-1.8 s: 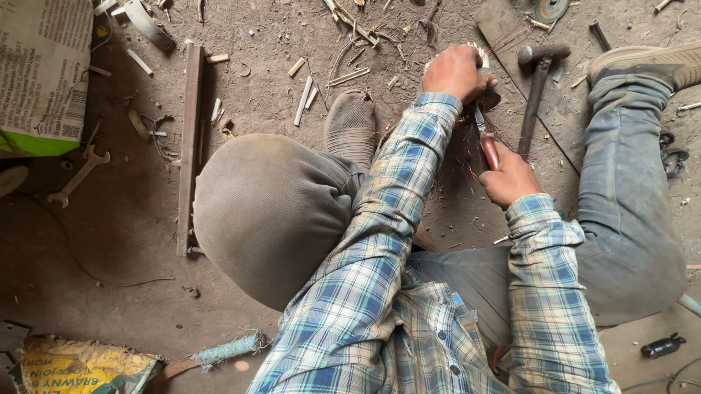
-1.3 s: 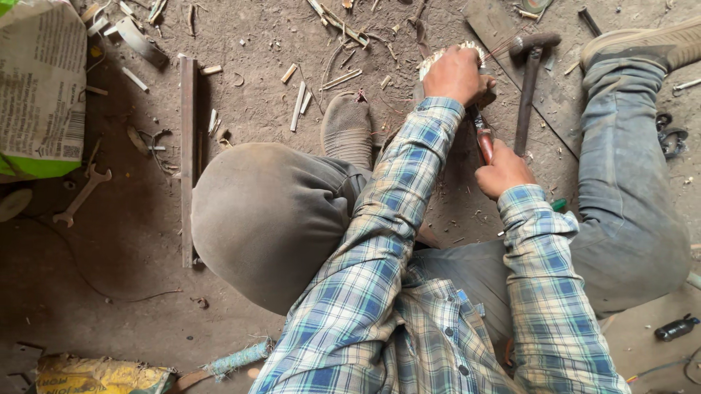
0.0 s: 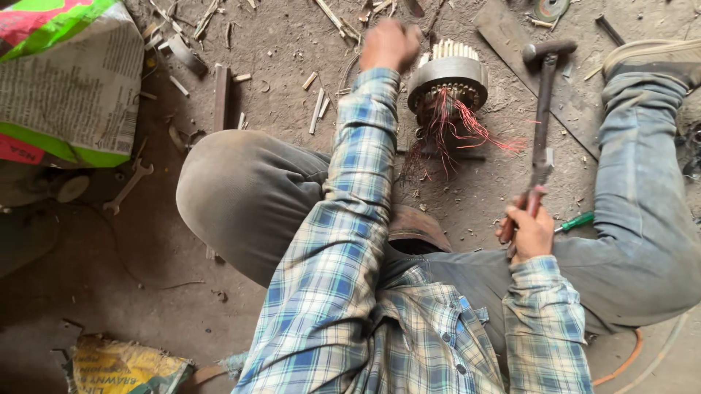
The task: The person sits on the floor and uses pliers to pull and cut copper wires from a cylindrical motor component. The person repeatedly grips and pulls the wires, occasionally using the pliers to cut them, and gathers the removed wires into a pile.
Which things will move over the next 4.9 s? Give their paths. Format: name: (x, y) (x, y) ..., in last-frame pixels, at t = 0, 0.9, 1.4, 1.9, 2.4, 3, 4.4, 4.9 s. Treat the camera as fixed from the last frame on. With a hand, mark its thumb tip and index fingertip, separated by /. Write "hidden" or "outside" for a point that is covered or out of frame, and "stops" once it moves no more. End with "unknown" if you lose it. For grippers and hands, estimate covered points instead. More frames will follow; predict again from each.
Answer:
red-handled pliers: (531, 199) (529, 165) (528, 147) (528, 147) (505, 155) (497, 159) (484, 131) (477, 130)
cylindrical motor stator with copper windings: (448, 83) (439, 72) (436, 78) (448, 83) (453, 79) (450, 80) (449, 84) (459, 80)
left hand: (417, 27)/(399, 38) (423, 99)/(416, 96) (427, 109)/(420, 107) (435, 112)/(425, 113) (449, 107)/(442, 109) (449, 110)/(447, 113) (471, 124)/(467, 121) (434, 62)/(437, 77)
right hand: (511, 207)/(514, 201) (445, 85)/(452, 50) (446, 89)/(452, 63) (508, 80)/(515, 59) (469, 152)/(509, 159) (474, 173)/(514, 165) (493, 156)/(498, 151) (485, 159)/(494, 157)

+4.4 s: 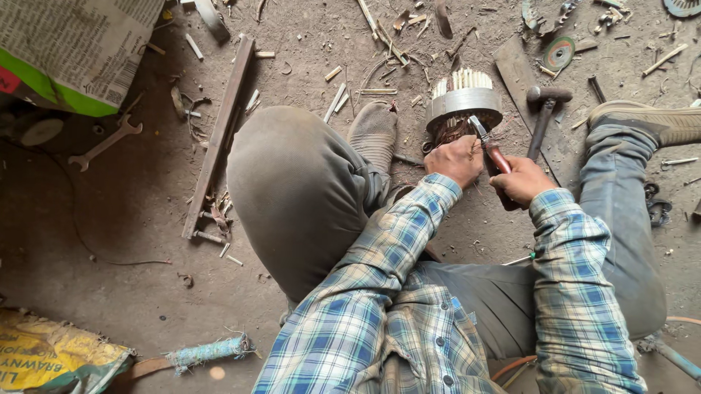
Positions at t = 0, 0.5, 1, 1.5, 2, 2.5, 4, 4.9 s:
red-handled pliers: (493, 155) (486, 153) (473, 162) (508, 194) (481, 149) (492, 156) (473, 157) (493, 147)
cylindrical motor stator with copper windings: (463, 106) (478, 104) (481, 98) (484, 97) (473, 99) (476, 95) (487, 97) (477, 101)
left hand: (477, 148)/(474, 144) (458, 83)/(456, 98) (464, 73)/(462, 73) (478, 53)/(466, 61) (490, 18)/(493, 29) (467, 81)/(462, 80) (483, 72)/(478, 68) (518, 27)/(520, 43)
right hand: (491, 181)/(495, 178) (484, 183)/(491, 182) (461, 192)/(466, 189) (486, 224)/(485, 209) (475, 184)/(469, 167) (488, 187)/(492, 179) (467, 184)/(472, 183) (484, 184)/(479, 165)

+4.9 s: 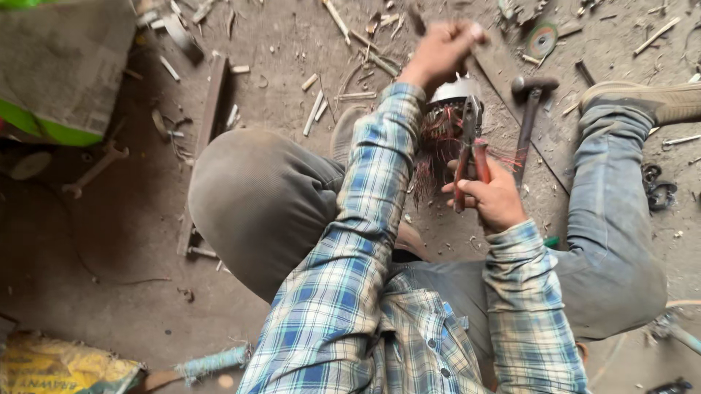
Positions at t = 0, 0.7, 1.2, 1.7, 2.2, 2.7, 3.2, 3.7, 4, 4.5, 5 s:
red-handled pliers: (472, 147) (468, 150) (467, 148) (465, 164) (501, 188) (482, 156) (518, 142) (446, 191) stops
bunch of loose copper wire strands: hidden (448, 68) (452, 64) (463, 67) (449, 56) (435, 46) (441, 62) (448, 78) stops
left hand: (487, 23)/(492, 38) (447, 81)/(441, 78) (447, 81)/(441, 78) (455, 61)/(446, 66) (489, 52)/(483, 70) (429, 56)/(424, 62) (450, 96)/(439, 79) (450, 76)/(439, 83) (448, 73)/(441, 78) (452, 65)/(440, 78) (456, 66)/(441, 82)
right hand: (465, 185)/(461, 165) (472, 185)/(474, 167) (467, 182)/(473, 176) (471, 193)/(471, 192) (488, 219)/(486, 212) (478, 186)/(481, 173) (515, 175)/(517, 164) (533, 145)/(536, 140) (456, 123)/(465, 119) (463, 123)/(470, 123) (459, 129)/(468, 125)

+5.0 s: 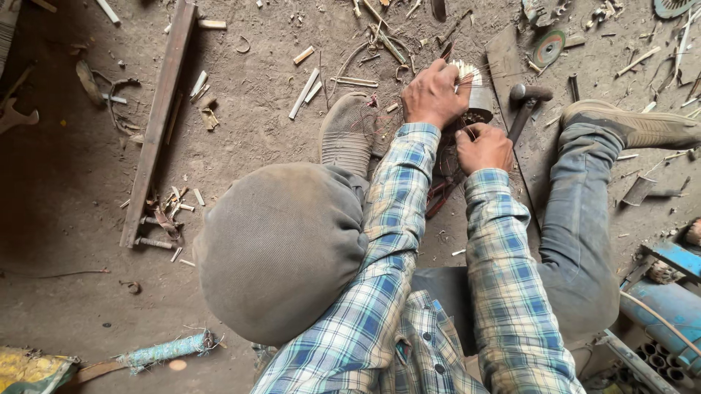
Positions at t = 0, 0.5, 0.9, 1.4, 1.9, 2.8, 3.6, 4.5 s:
red-handled pliers: (441, 194) (441, 194) (441, 194) (441, 194) (441, 194) (439, 187) (599, 206) (466, 176)
bunch of loose copper wire strands: (466, 77) (476, 78) (486, 81) (481, 76) (479, 76) (437, 64) (464, 63) (470, 79)
left hand: (476, 68)/(456, 82) (471, 82)/(460, 84) (483, 81)/(467, 77) (486, 75)/(471, 66) (477, 76)/(462, 73) (430, 71)/(437, 57) (453, 70)/(462, 56) (468, 81)/(458, 88)
right hand: (461, 132)/(468, 129) (465, 129)/(472, 136) (454, 131)/(453, 143) (448, 140)/(451, 153) (462, 169)/(466, 167) (417, 181)/(468, 177) (573, 240)/(565, 195) (480, 209)/(449, 185)

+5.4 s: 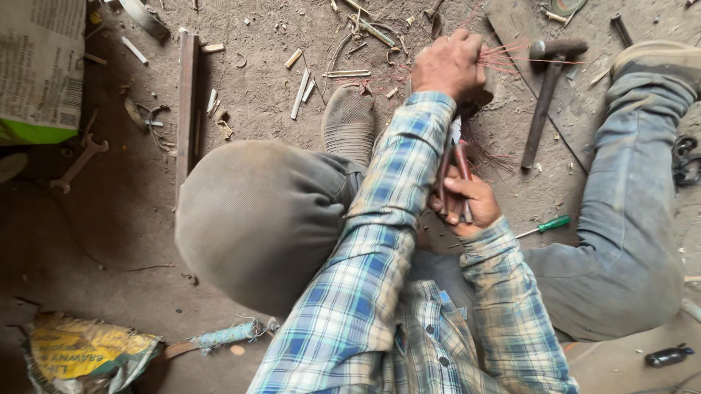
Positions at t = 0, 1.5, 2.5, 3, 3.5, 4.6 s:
red-handled pliers: (456, 162) (455, 148) (479, 252) (481, 132) (454, 150) (500, 237)
cylindrical motor stator with copper windings: (473, 83) (448, 76) (468, 77) (464, 74) (464, 74) (470, 72)
bunch of loose copper wire strands: (493, 55) outside (472, 35) (458, 19) (443, 2) (468, 31)
left hand: (480, 63)/(474, 52) outside/(433, 0) (472, 27)/(475, 20) (541, 23)/(520, 50) (435, 25)/(437, 15) (465, 33)/(462, 25)
right hand: (452, 182)/(444, 165) (463, 179)/(442, 153) (461, 296)/(453, 266) (465, 179)/(458, 144) (463, 179)/(446, 152) (481, 281)/(475, 248)

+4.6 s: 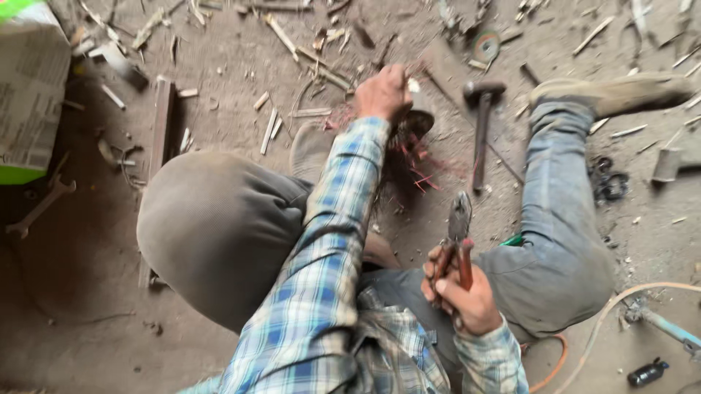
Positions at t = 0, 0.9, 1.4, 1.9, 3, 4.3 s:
red-handled pliers: (456, 243) (421, 154) (406, 177) (407, 171) (401, 245) (403, 177)
cylindrical motor stator with copper windings: (414, 107) (378, 106) (378, 106) (378, 106) (412, 100) (392, 111)
left hand: (405, 75)/(402, 71) (446, 59)/(450, 81) unknown
right hand: (443, 286)/(436, 256) (411, 197)/(402, 169) (410, 211)/(397, 187) (413, 200)/(397, 180) (403, 277)/(391, 250) (411, 213)/(396, 182)

